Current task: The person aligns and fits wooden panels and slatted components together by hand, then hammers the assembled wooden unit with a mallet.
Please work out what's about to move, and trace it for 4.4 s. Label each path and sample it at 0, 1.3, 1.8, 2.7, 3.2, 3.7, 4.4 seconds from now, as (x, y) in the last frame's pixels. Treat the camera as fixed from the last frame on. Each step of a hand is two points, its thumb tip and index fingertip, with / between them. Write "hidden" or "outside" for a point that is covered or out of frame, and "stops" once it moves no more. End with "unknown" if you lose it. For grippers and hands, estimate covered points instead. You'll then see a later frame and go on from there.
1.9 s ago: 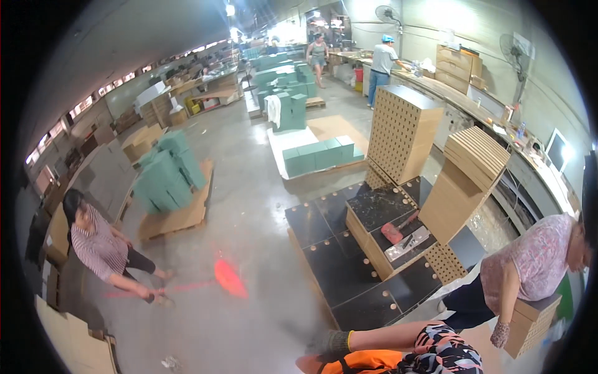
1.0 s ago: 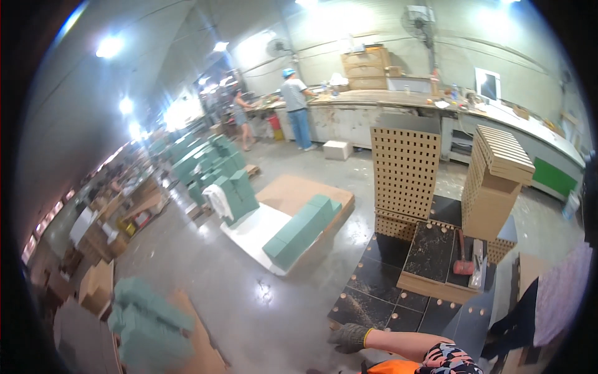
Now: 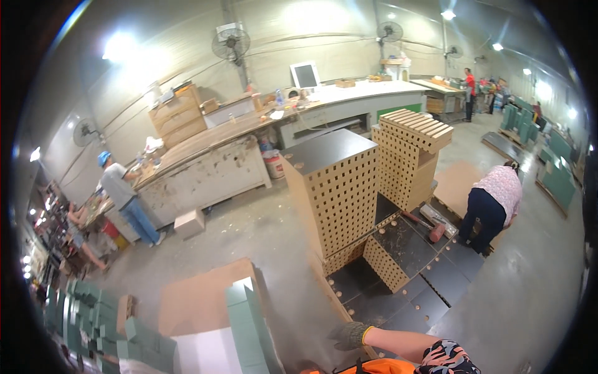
black panel with slatted wooden face: (416, 123) (416, 123) (416, 123) (416, 123) (416, 123) (414, 124) (421, 95)
left hand: outside (228, 214)/(230, 216) (257, 164)/(259, 167) (348, 129)/(355, 128) (395, 117)/(402, 109) (402, 126)/(405, 119) (410, 90)/(411, 85)
right hand: (335, 346)/(328, 337) (234, 216)/(236, 213) (250, 171)/(255, 170) (347, 132)/(352, 131) (375, 132)/(378, 136) (396, 137)/(401, 144) (392, 135)/(397, 139)

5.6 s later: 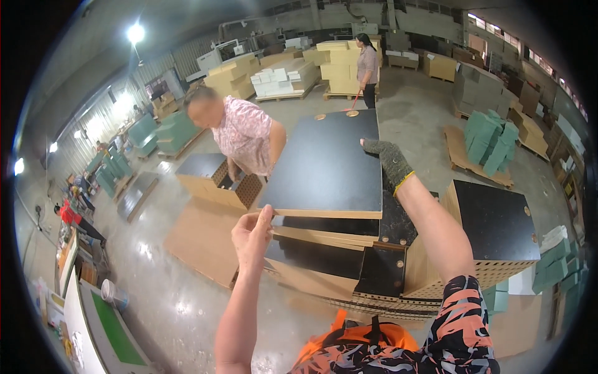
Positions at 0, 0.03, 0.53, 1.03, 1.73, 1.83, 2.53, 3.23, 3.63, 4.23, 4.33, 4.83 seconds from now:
black panel with slatted wooden face: (329, 164) (327, 165) (336, 181) (334, 183) (327, 188) (324, 189) (328, 191) (329, 210) stops
small stack of black wooden panels: (327, 231) (327, 231) (327, 231) (331, 236) hidden hidden hidden hidden hidden (304, 268) (303, 270) (301, 274)
left hand: (270, 210)/(264, 215) (271, 213)/(259, 214) (289, 230)/(274, 218) (287, 225)/(280, 213) (282, 261)/(277, 223) (281, 276)/(274, 224) (291, 270)/(286, 238) (283, 270)/(277, 260) (279, 267)/(271, 258) (269, 259)/(269, 258) (274, 261)/(271, 257) (285, 262)/(281, 255)
right hand: (364, 141)/(360, 146) (363, 142)/(360, 148) (380, 157)/(393, 158) (373, 210)/(370, 202) (343, 266)/(367, 223) (336, 277)/(364, 228) (340, 281)/(362, 242) (346, 286)/(362, 269) (344, 292)/(365, 266) (352, 283)/(361, 275) (349, 285)/(365, 270) (345, 281)/(359, 274)

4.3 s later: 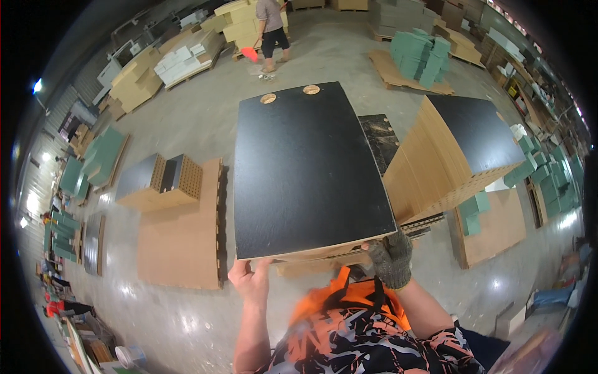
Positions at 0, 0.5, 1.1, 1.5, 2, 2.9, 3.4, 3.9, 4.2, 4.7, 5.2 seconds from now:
black panel with slatted wooden face: (308, 169) (307, 168) (309, 166) (306, 167) (305, 165) (304, 163) (311, 155) stops
small stack of black wooden panels: (318, 254) (315, 250) (316, 246) (311, 247) (309, 245) (311, 252) (314, 238) stops
left hand: (264, 252)/(258, 249) (277, 247)/(267, 241) (272, 244)/(264, 239) (283, 246)/(263, 234) (282, 247)/(264, 235) (251, 250)/(235, 227) (248, 238)/(238, 216) (240, 240)/(238, 221) (270, 250)/(259, 231) (271, 247)/(261, 234) (265, 244)/(254, 231)
right hand: (365, 242)/(374, 219) (357, 240)/(369, 225) (355, 237)/(370, 220) (353, 237)/(371, 238) (352, 239)/(366, 233) (368, 233)/(379, 211) (377, 213)/(391, 191) (374, 218)/(387, 195) (356, 242)/(372, 208) (354, 238)/(371, 213) (355, 233)/(376, 208)

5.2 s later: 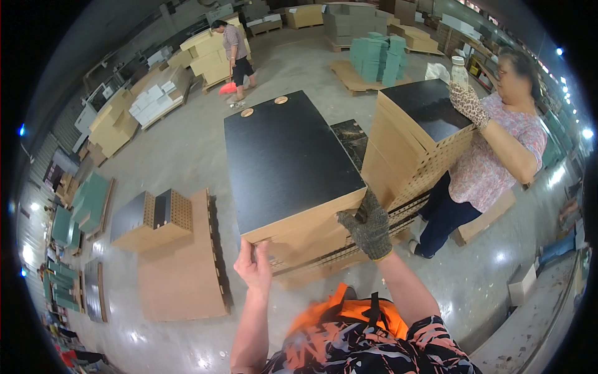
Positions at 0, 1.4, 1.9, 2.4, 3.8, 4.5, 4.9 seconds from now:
left hand: (263, 240)/(252, 230) (273, 240)/(260, 230) (270, 241)/(259, 233) (265, 243)/(232, 225) (275, 236)/(259, 228) (241, 188)/(252, 197) (244, 188)/(252, 200)
right hand: (340, 215)/(354, 189) (340, 218)/(351, 194) (340, 216)/(350, 198) (376, 194)/(371, 180) (357, 206)/(360, 197) (326, 138)/(324, 150) (319, 139)/(321, 149)

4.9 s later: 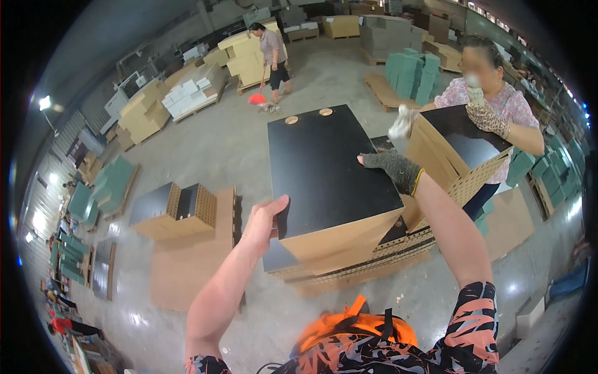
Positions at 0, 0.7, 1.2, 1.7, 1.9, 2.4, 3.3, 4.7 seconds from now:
small stack of black wooden panels: (340, 237) (337, 239) (332, 237) (330, 237) (333, 236) (333, 237) (278, 181) (278, 181)
left hand: (284, 196)/(290, 208) (285, 162)/(281, 169) (280, 168)/(274, 179) (287, 214)/(285, 220) (290, 212)/(287, 215) (288, 213)/(285, 217) (257, 252)/(259, 253) (311, 183)/(319, 178)
right hand: (361, 157)/(360, 166) (350, 146)/(357, 149) (357, 158)/(360, 166) (391, 215)/(395, 206) (394, 212)/(397, 204) (400, 220)/(392, 218) (389, 295)/(392, 296) (233, 322)/(238, 326)

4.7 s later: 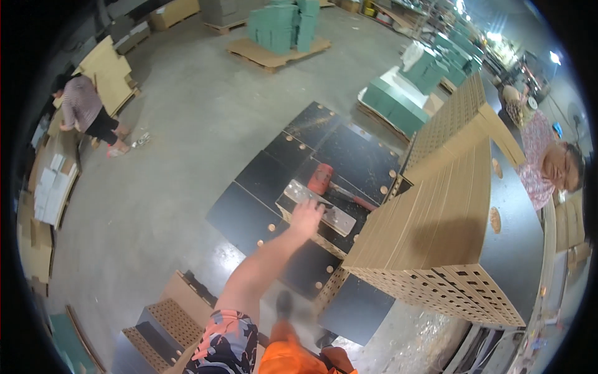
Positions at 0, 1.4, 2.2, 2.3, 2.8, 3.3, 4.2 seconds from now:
red rubber mallet: (327, 182) (325, 179) hidden hidden outside outside outside
left hand: (315, 221)/(322, 208) (328, 187)/(332, 180) outside outside outside unknown
right hand: outside outside (430, 357)/(427, 353) (444, 373)/(440, 364) outside outside outside

